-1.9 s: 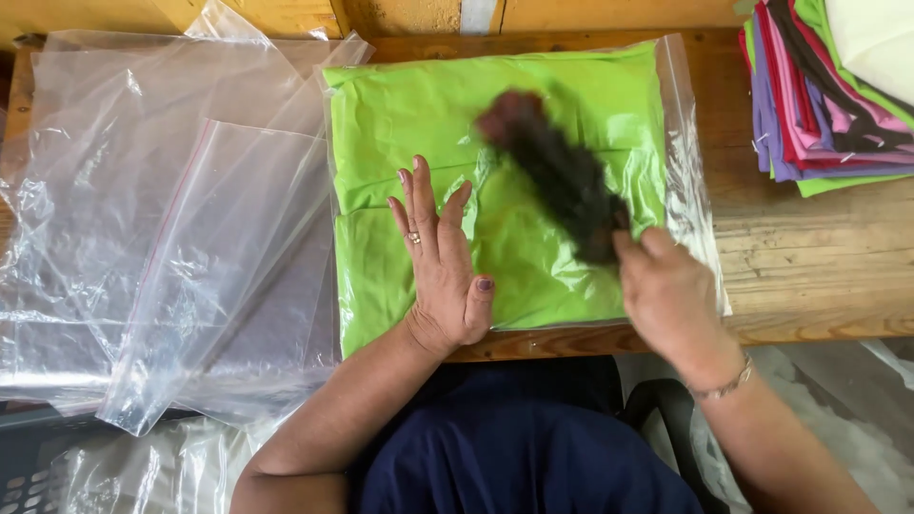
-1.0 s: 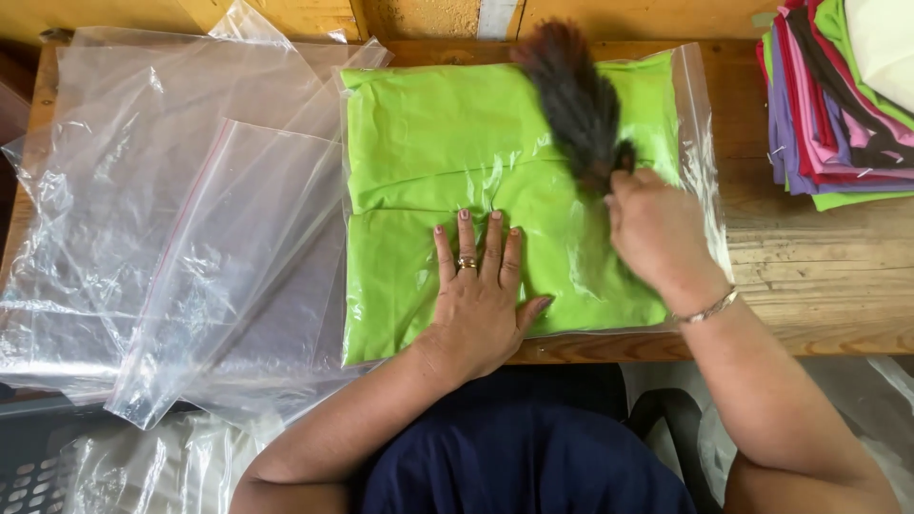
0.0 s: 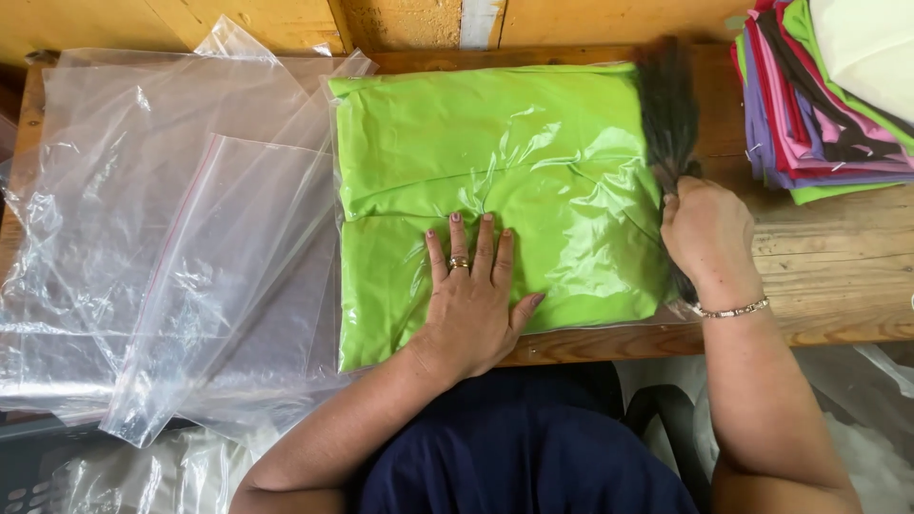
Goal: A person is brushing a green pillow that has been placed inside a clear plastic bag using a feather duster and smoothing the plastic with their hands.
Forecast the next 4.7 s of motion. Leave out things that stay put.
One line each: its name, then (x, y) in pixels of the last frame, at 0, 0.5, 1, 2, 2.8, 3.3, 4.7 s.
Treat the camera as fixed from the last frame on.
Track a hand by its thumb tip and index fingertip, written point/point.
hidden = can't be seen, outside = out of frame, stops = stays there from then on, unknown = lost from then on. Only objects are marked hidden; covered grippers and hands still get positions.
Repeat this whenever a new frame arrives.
green pillow in clear plastic bag: (506, 207) (506, 207) (506, 207) (504, 212) (514, 222) (534, 218) (535, 214)
dark feather duster: (671, 160) (643, 146) (630, 167) (715, 171) (715, 171) (716, 166) (669, 159)
left hand: (542, 294)/(508, 230) (530, 294)/(505, 239) (535, 296)/(506, 237) (522, 307)/(509, 258) (562, 309)/(572, 317) (532, 282)/(515, 221) (535, 289)/(516, 226)
right hand: (674, 197)/(681, 212) (645, 207)/(658, 204) (637, 235)/(644, 228) (609, 182)/(661, 160) (515, 183)/(526, 117) (706, 231)/(762, 239) (677, 217)/(690, 189)

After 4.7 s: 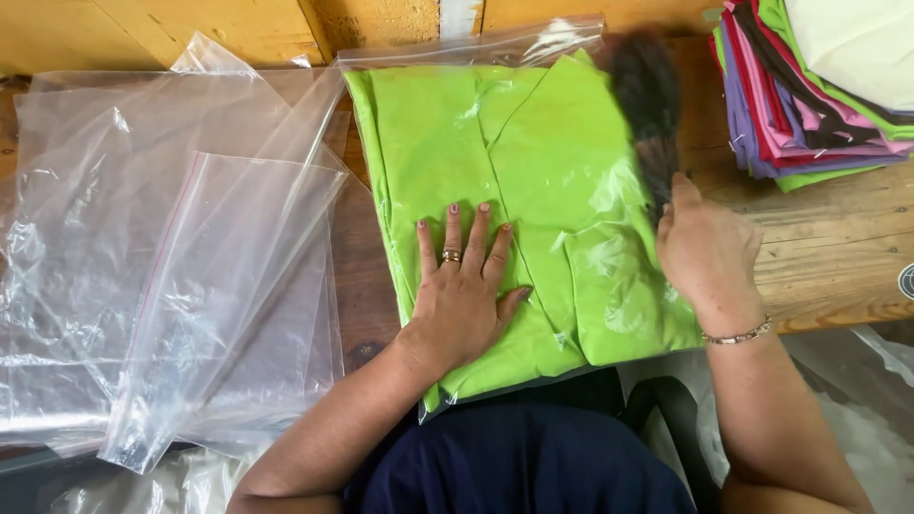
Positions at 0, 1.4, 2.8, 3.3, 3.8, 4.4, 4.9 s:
dark feather duster: (656, 154) (508, 207) (585, 195) (569, 183) (534, 203) (562, 136) (638, 181)
left hand: (529, 291)/(506, 228) (524, 288)/(500, 238) (523, 276)/(510, 214) stops
right hand: (666, 211)/(677, 182) (577, 285)/(564, 243) (673, 228)/(657, 209) (618, 277)/(632, 265) (592, 290)/(579, 237) (601, 216)/(594, 175) (651, 263)/(667, 224)

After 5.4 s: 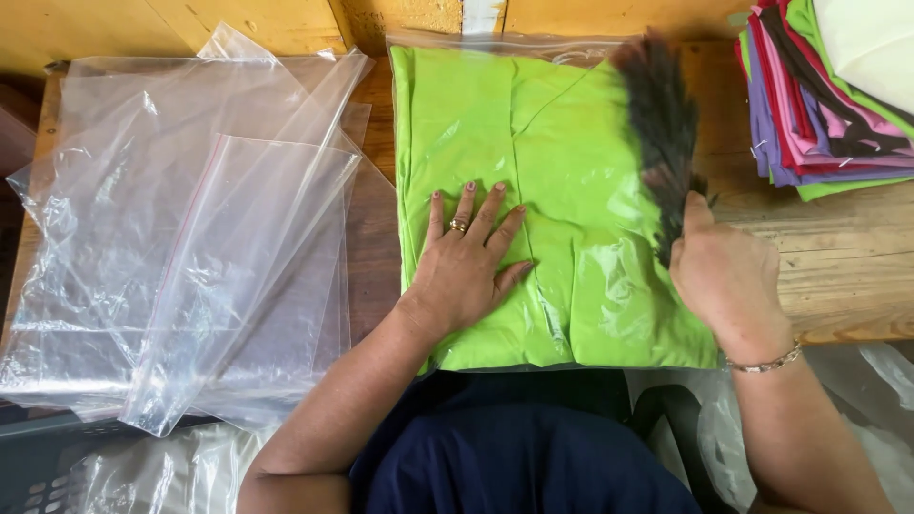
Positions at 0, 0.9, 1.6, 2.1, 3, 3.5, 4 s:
green pillow in clear plastic bag: (540, 207) (540, 207) (540, 207) (539, 201) (518, 211) (514, 209) (508, 216)
dark feather duster: (665, 157) (581, 199) (721, 166) (721, 166) (716, 156) (667, 152) (656, 169)
left hand: (531, 264)/(521, 208) (533, 269)/(524, 212) (537, 273)/(519, 216) (522, 261)/(507, 223) (536, 260)/(512, 198) stops
right hand: (685, 234)/(696, 197) (627, 294)/(626, 245) (582, 261)/(611, 210) (635, 210)/(657, 170) (670, 190)/(714, 153) (670, 204)/(680, 160) (651, 214)/(659, 183)

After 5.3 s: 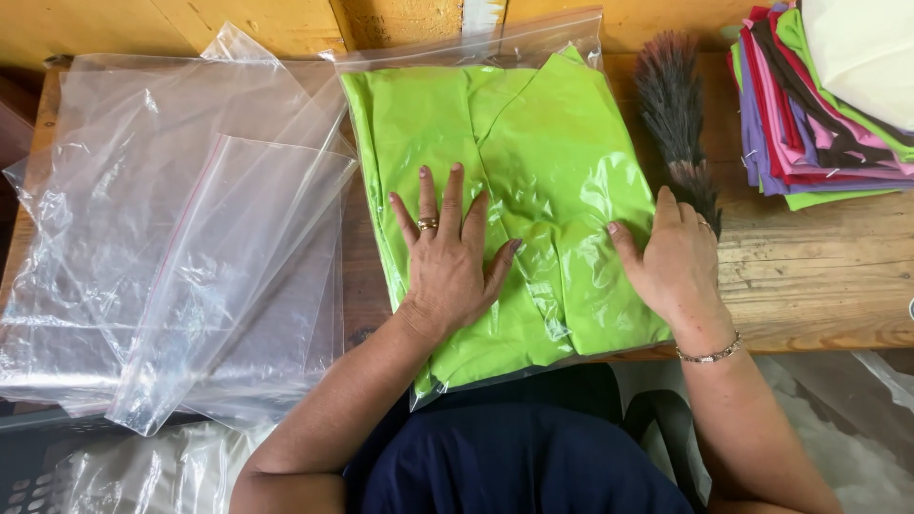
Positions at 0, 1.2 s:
left hand: (517, 242)/(482, 194) (468, 248)/(413, 214)

